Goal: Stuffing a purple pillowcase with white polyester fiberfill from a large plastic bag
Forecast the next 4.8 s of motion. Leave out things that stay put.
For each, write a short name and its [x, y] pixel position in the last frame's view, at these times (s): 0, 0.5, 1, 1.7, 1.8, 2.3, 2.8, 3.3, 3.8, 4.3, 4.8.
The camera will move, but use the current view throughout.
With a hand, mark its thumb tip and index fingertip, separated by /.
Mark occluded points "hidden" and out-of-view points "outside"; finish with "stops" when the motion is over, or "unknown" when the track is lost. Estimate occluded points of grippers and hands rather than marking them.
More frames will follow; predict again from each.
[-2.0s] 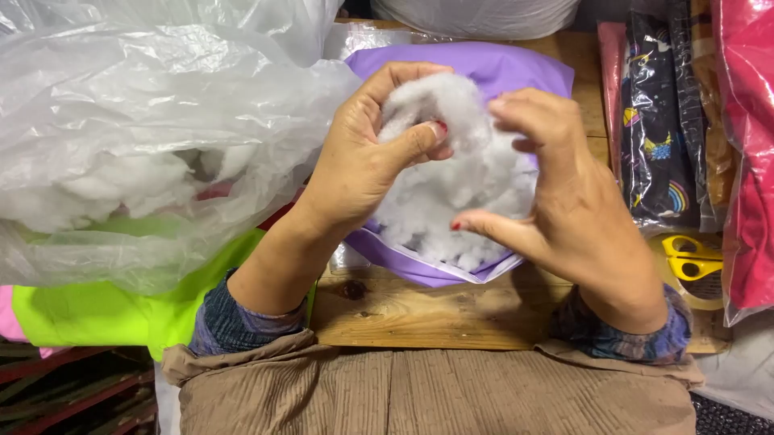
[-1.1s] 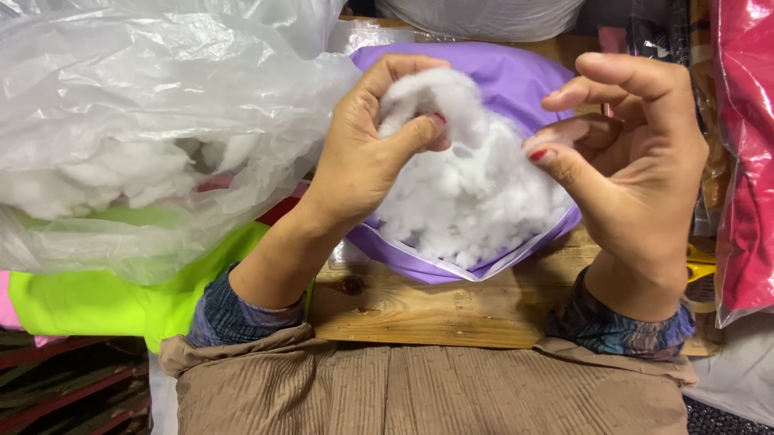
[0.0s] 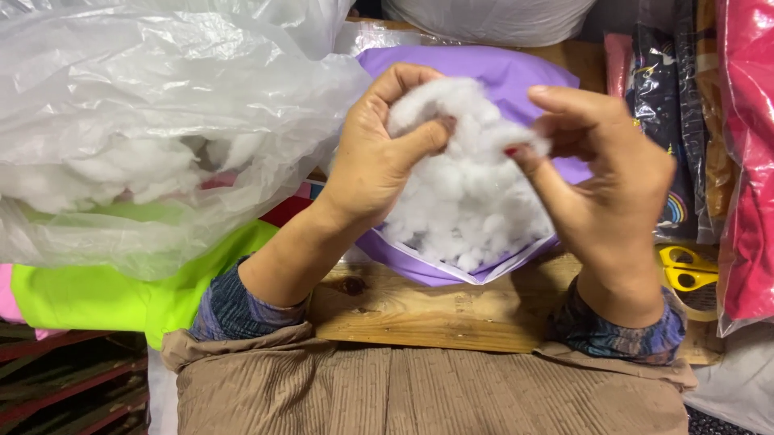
clump of white fiberfill: [450, 111] [465, 134] [448, 100] [472, 111] [485, 120] [498, 148] [485, 132] [467, 137] [470, 120] [484, 136] [492, 130]
left hand: [456, 129]/[438, 89] [474, 151]/[467, 113] [455, 124]/[438, 89] [453, 118]/[445, 109] [464, 127]/[454, 121] [487, 161]/[482, 160] [480, 142]/[478, 118] [468, 153]/[471, 102] [459, 116]/[453, 112] [474, 132]/[462, 132] [452, 109]/[449, 108]
right hand: [513, 139]/[541, 97] [480, 174]/[476, 150] [528, 183]/[525, 177] [550, 176]/[575, 162] [547, 162]/[565, 157] [556, 179]/[505, 118] [553, 157]/[521, 107] [490, 176]/[474, 117] [540, 126]/[535, 128] [485, 160]/[500, 120] [534, 138]/[542, 118]

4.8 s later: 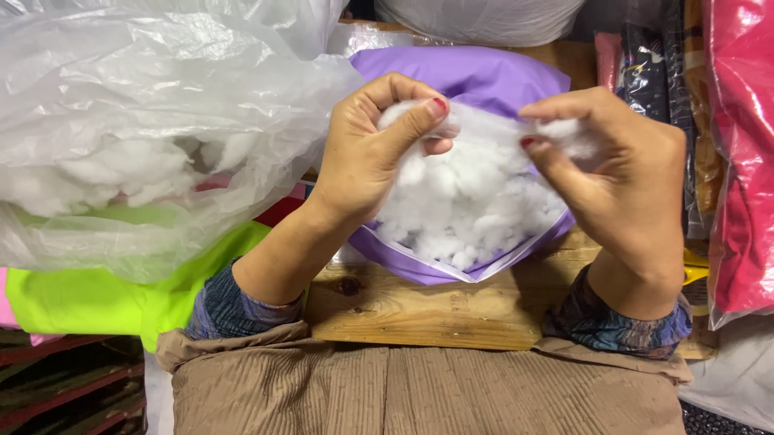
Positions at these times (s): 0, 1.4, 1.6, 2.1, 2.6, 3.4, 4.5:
clump of white fiberfill: [481, 126] [528, 124] [721, 104] [499, 143] [727, 126] [503, 155] hidden
left hand: [441, 105]/[439, 105] [450, 120]/[446, 117] [440, 111]/[441, 105] [482, 185]/[492, 136] [453, 128]/[479, 128] [464, 183]/[472, 130] [488, 234]/[459, 180]
right hand: [523, 134]/[530, 114] [578, 123]/[581, 119] [730, 100]/[746, 92] [527, 144]/[535, 139] [724, 153]/[729, 138] [516, 153]/[521, 144] [464, 227]/[469, 180]

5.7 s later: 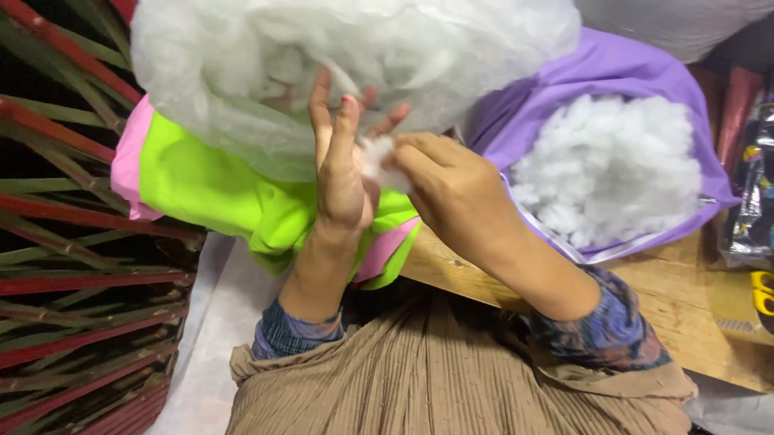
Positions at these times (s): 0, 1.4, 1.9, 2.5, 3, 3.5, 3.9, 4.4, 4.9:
clump of white fiberfill: [380, 161] [688, 100] [699, 103] [673, 69] [719, 120] [750, 111] [699, 104] [674, 106] [693, 99]
left hand: [347, 101]/[327, 70] [711, 126]/[747, 86] [723, 131]/[756, 91] [695, 88]/[694, 68] [731, 136]/[731, 113] [698, 77]/[684, 57] [720, 107]/[713, 83] [689, 126]/[718, 84] [664, 87]/[655, 57]
right hand: [429, 181]/[399, 167] outside [753, 184]/[752, 174] outside [723, 138]/[739, 129] outside [688, 151]/[710, 97] [667, 138]/[657, 139] [732, 139]/[749, 128]

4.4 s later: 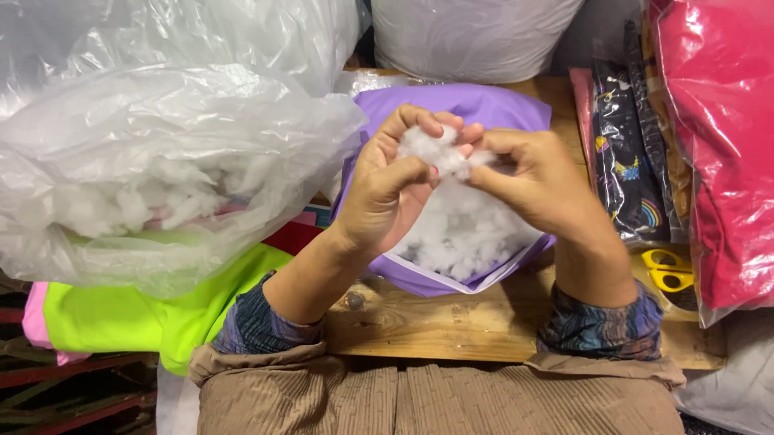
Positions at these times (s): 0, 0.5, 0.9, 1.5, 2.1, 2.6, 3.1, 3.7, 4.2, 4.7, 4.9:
clump of white fiberfill: [438, 151] [446, 143] [449, 147] [473, 156] [466, 151] [485, 147] [540, 146] [506, 146] [525, 190] hidden hidden
left hand: [441, 170]/[436, 136] [426, 137]/[417, 112] [420, 120]/[420, 123] [455, 148]/[449, 89] [434, 126]/[433, 117] [453, 156]/[447, 142] [430, 148]/[455, 109] [460, 167]/[467, 139] [448, 177]/[464, 175] [445, 206]/[445, 150] [429, 203]/[431, 154]
right hand: [459, 173]/[458, 173] [482, 170]/[485, 160] [473, 188]/[473, 178] [493, 185]/[500, 177] [496, 195]/[506, 181] [505, 162]/[516, 145] [541, 147]/[579, 122] [499, 156]/[510, 143] [524, 193]/[544, 178] [432, 214]/[445, 155] [433, 201]/[438, 152]

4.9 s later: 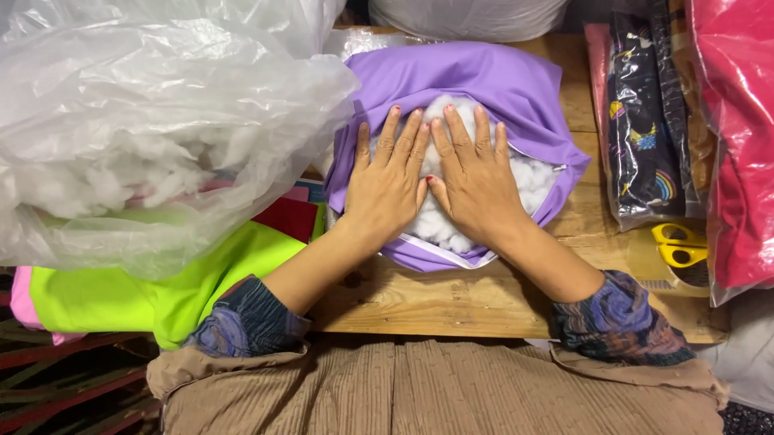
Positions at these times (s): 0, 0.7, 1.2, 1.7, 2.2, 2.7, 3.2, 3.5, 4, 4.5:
small tuft of white fiberfill: hidden hidden hidden hidden hidden hidden [248, 233] [391, 183] [469, 137] [454, 145]
left hand: [425, 179]/[427, 125] [474, 182]/[468, 126] [451, 164]/[438, 112] [368, 226]/[341, 163] [175, 175]/[139, 129] [189, 192]/[188, 193] [210, 257]/[253, 237] [345, 209]/[367, 160] [436, 138]/[446, 130] [431, 148]/[460, 120]
right hand: [429, 177]/[435, 123] [506, 188]/[492, 113] [453, 156]/[449, 109] [369, 236]/[348, 196] [192, 171]/[134, 127] [213, 183]/[205, 181] [280, 234]/[262, 202] [427, 198]/[421, 164] [486, 153]/[503, 143] [461, 142]/[471, 147]

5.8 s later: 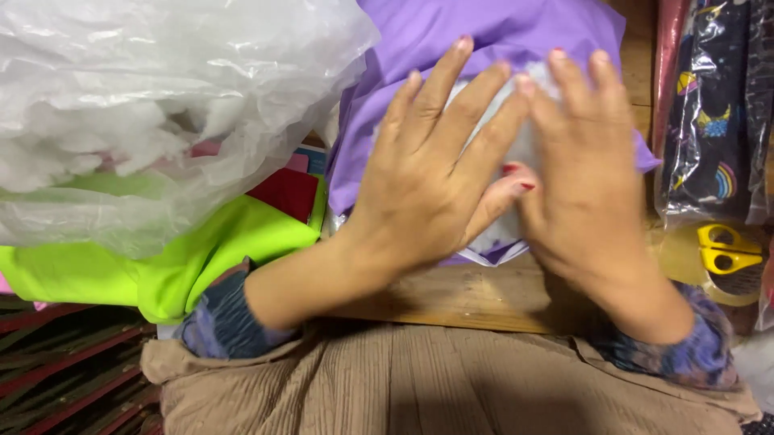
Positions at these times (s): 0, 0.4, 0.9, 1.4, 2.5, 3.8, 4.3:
clump of white fiberfill: hidden hidden hidden hidden hidden [512, 149] [491, 123]
left hand: [536, 176]/[525, 94] [484, 201]/[463, 97] [528, 143]/[522, 58] [496, 165]/[486, 88] [143, 138]/[69, 109] [537, 207]/[569, 116] [502, 137]/[498, 102]
right hand: [516, 160]/[525, 80] [449, 160]/[465, 95] [562, 148]/[570, 58] [492, 157]/[518, 65] [161, 134]/[107, 99] [522, 173]/[562, 145] [527, 162]/[553, 113]

